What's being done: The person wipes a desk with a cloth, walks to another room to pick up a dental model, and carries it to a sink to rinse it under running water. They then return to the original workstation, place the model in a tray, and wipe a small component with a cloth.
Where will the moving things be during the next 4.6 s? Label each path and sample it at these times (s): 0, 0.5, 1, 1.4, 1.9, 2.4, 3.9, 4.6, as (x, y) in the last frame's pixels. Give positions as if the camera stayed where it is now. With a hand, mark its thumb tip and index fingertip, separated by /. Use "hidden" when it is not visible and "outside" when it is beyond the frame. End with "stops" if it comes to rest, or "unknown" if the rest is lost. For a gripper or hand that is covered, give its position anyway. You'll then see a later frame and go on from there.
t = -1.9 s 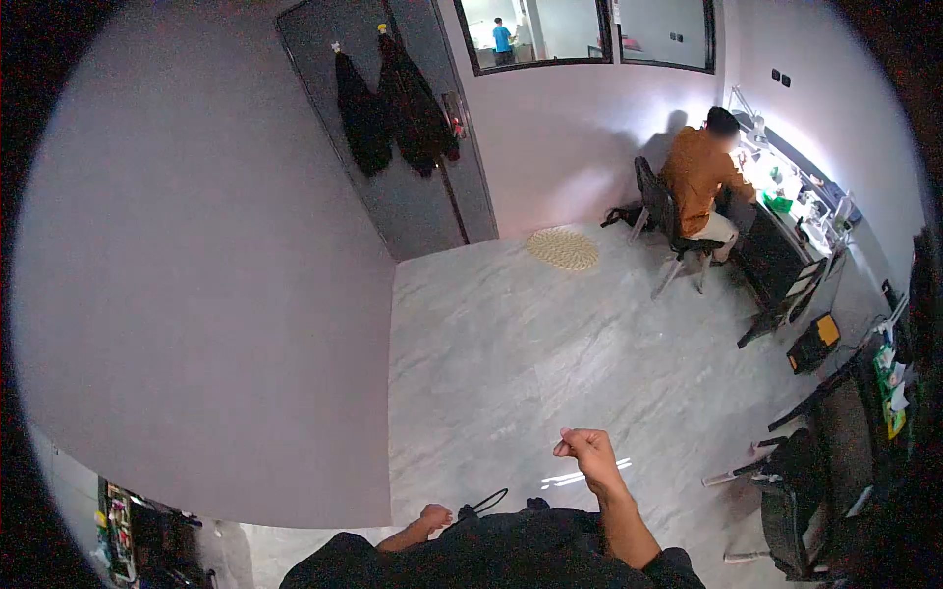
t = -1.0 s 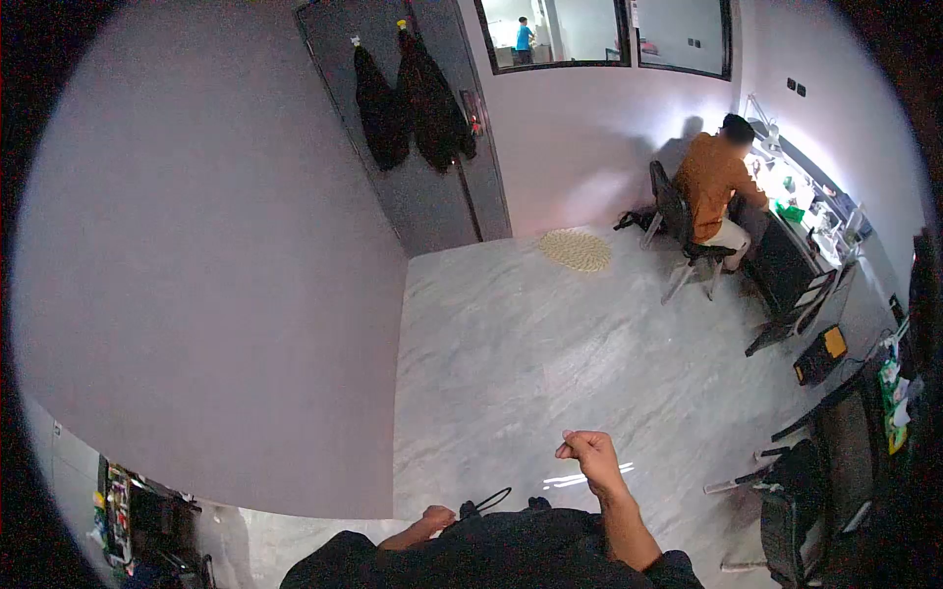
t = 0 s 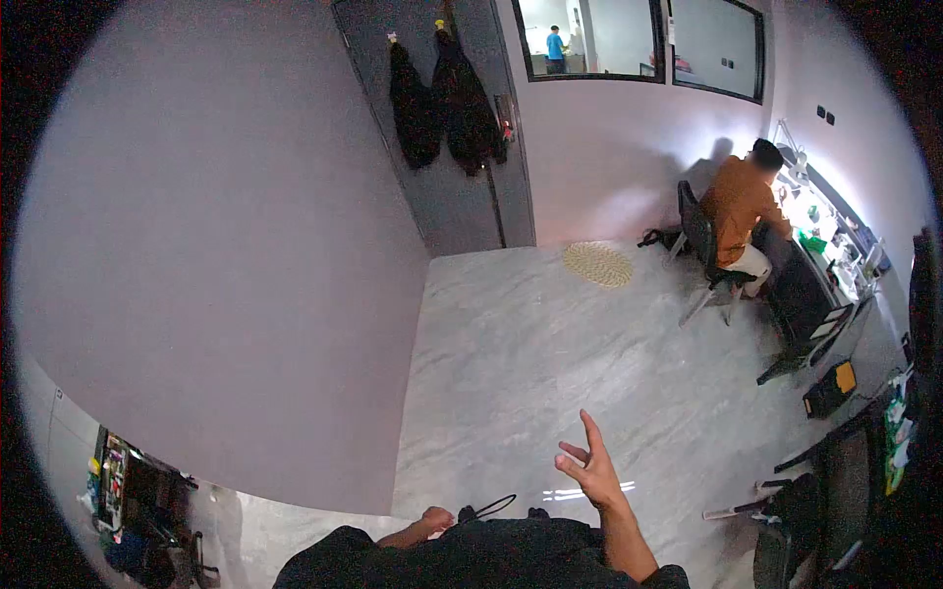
left hand: (455, 521)/(452, 523) (455, 522)/(457, 517) (479, 452)/(489, 462) (546, 502)/(556, 437) (562, 519)/(579, 461) (560, 517)/(577, 463) (565, 507)/(578, 463) (565, 507)/(578, 465)
right hand: (557, 457)/(579, 418) (572, 448)/(581, 428) (545, 466)/(567, 420) (535, 476)/(541, 436) (527, 502)/(523, 454) (524, 502)/(518, 459) stops

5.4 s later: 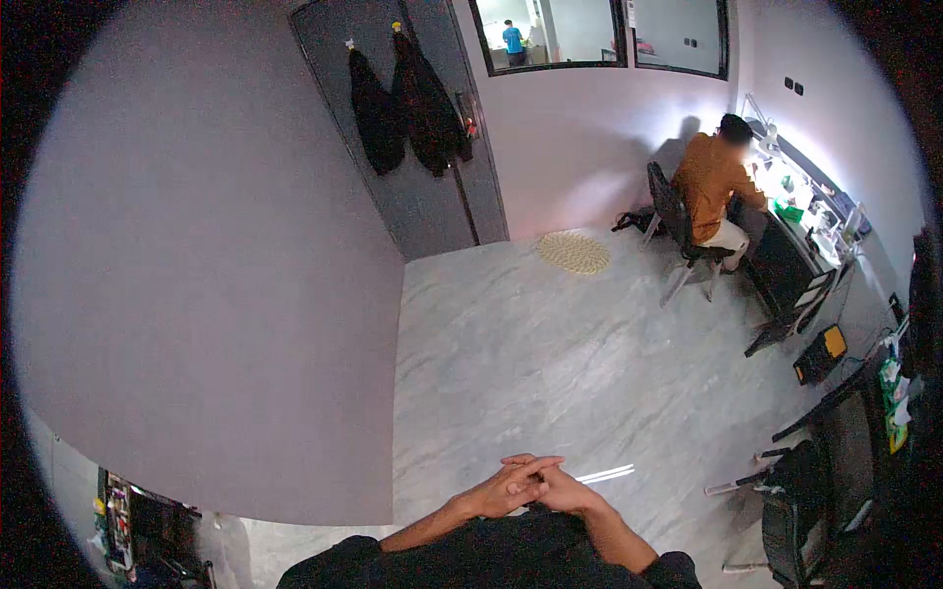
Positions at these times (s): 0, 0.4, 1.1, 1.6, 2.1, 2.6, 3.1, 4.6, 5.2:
left hand: (548, 488)/(560, 460) (548, 491)/(559, 461) (549, 508)/(561, 457) (550, 502)/(561, 460) (547, 493)/(557, 460) (551, 510)/(558, 461) (550, 509)/(556, 460) (563, 500)/(569, 453) (572, 500)/(575, 455)
right hand: (511, 491)/(504, 465) (512, 494)/(505, 466) (511, 492)/(505, 462) (521, 468)/(505, 464) (517, 469)/(504, 466) (516, 473)/(504, 475) (512, 473)/(502, 477) (528, 464)/(514, 461) (534, 465)/(521, 464)

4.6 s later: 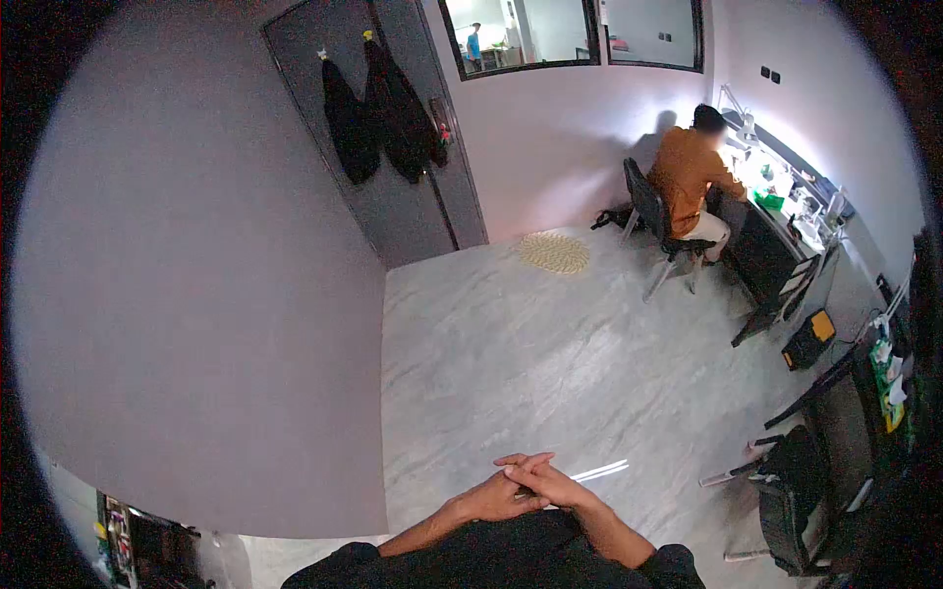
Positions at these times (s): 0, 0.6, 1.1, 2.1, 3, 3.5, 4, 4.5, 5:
left hand: (548, 504)/(551, 457) (556, 503)/(558, 458) (554, 508)/(557, 461) (557, 510)/(560, 463) (554, 510)/(557, 463) (553, 514)/(556, 466) (552, 517)/(553, 470) (552, 516)/(552, 463) (562, 484)/(566, 454)

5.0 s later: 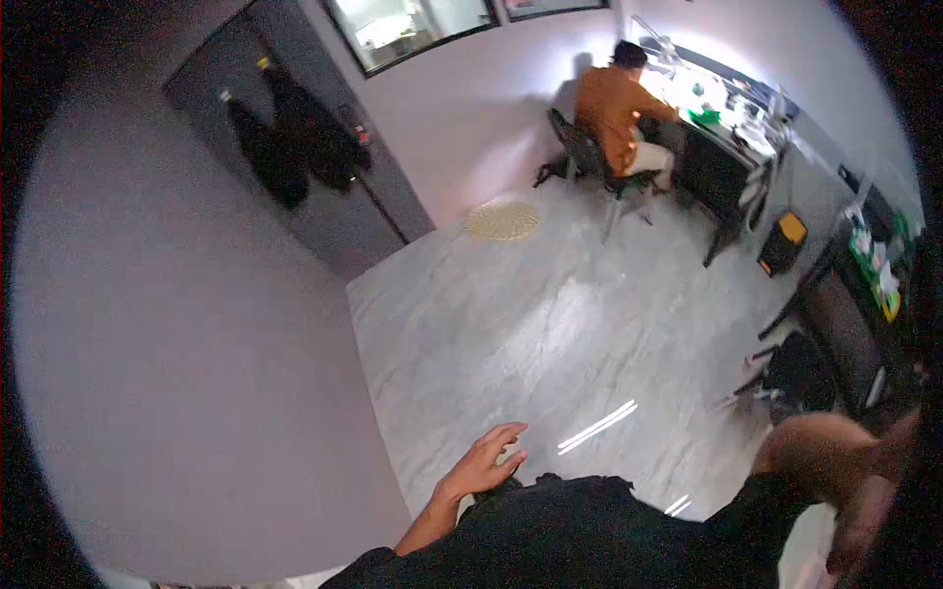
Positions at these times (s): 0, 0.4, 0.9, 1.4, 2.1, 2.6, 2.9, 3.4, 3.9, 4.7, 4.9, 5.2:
left hand: (526, 455)/(525, 423) (550, 403)/(559, 382) (634, 269)/(641, 257) (684, 228)/(690, 227) (725, 182)/(725, 182) (720, 142)/(718, 144) (719, 131)/(713, 131) (719, 135)/(712, 132) (719, 134)/(714, 133) (720, 132)/(714, 129) (721, 130)/(715, 129) (717, 110)/(713, 104)

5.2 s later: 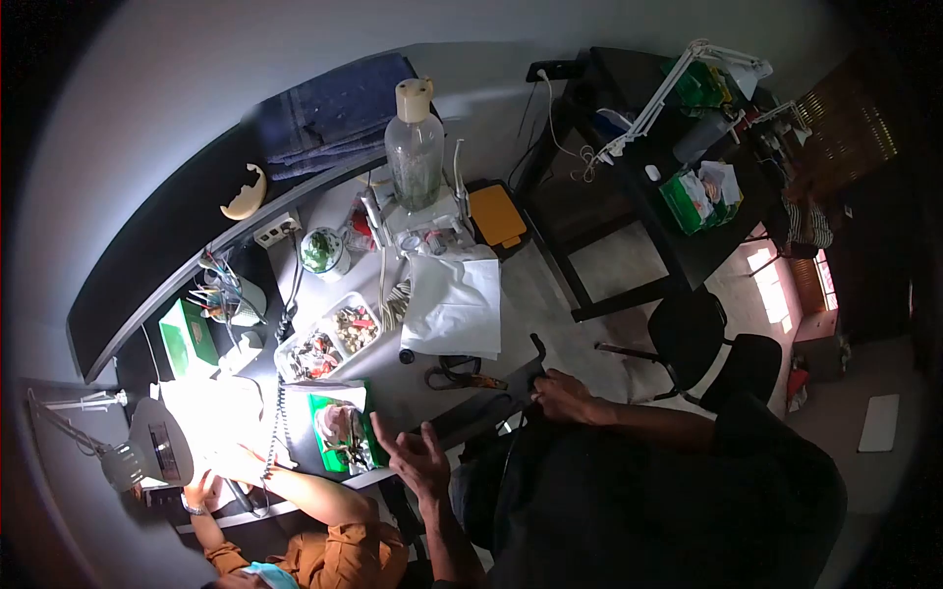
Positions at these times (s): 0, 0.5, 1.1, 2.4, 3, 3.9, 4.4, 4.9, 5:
dental model on metal articulator: (336, 427) (337, 430) (323, 446) (342, 478) (679, 407) (851, 339) (874, 397) (866, 476) (857, 503)
green plastic bin with paper slip: (345, 431) (345, 431) (345, 431) (408, 423) (706, 446) (855, 357) (875, 405) (866, 490) (857, 513)
left hand: (425, 426)/(385, 415) (361, 435)/(324, 432) (342, 442)/(315, 460) (395, 505)/(355, 489) (755, 440)/(741, 399) (871, 346)/(871, 334) (886, 397)/(887, 392) (873, 483)/(875, 478) (866, 504)/(868, 500)
right hand: (536, 397)/(540, 392) (530, 393)/(539, 390) (541, 398)/(546, 395) (428, 434)/(440, 416) (708, 442)/(703, 435) (854, 360)/(850, 365) (874, 408)/(870, 414) (864, 493)/(859, 496) (857, 512)/(852, 515)

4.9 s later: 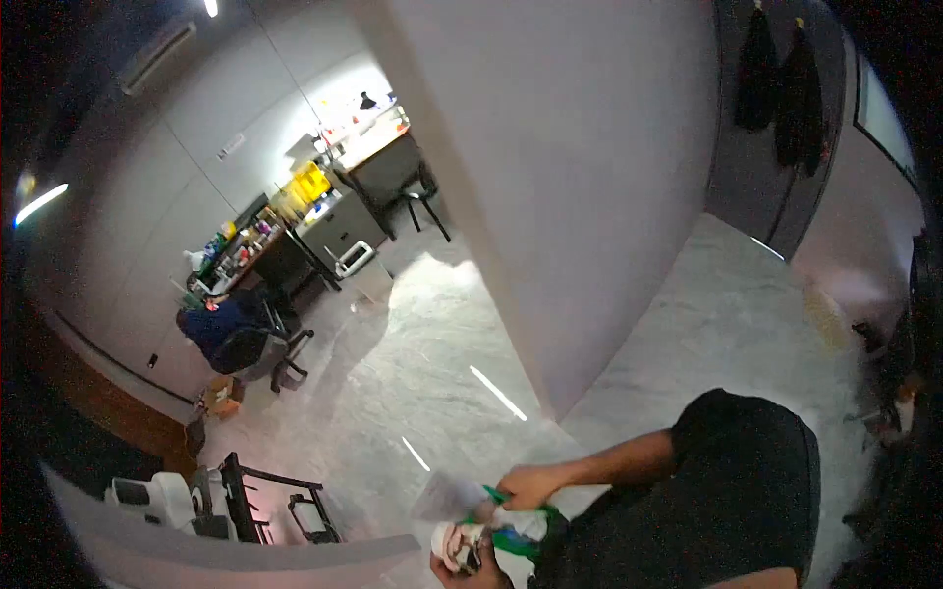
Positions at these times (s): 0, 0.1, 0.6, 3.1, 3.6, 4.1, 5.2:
dental model on metal articulator: (458, 546) (434, 450) (337, 278) hidden hidden (363, 162) (397, 135)
green plastic bin with paper slip: (516, 523) (489, 450) (384, 318) hidden hidden (363, 104) hidden
left hand: (482, 539)/(440, 544) (451, 460)/(412, 461) (348, 274)/(332, 278) unknown
right hand: (506, 510)/(510, 501) (477, 443)/(481, 438) (380, 297)/(387, 300) unknown

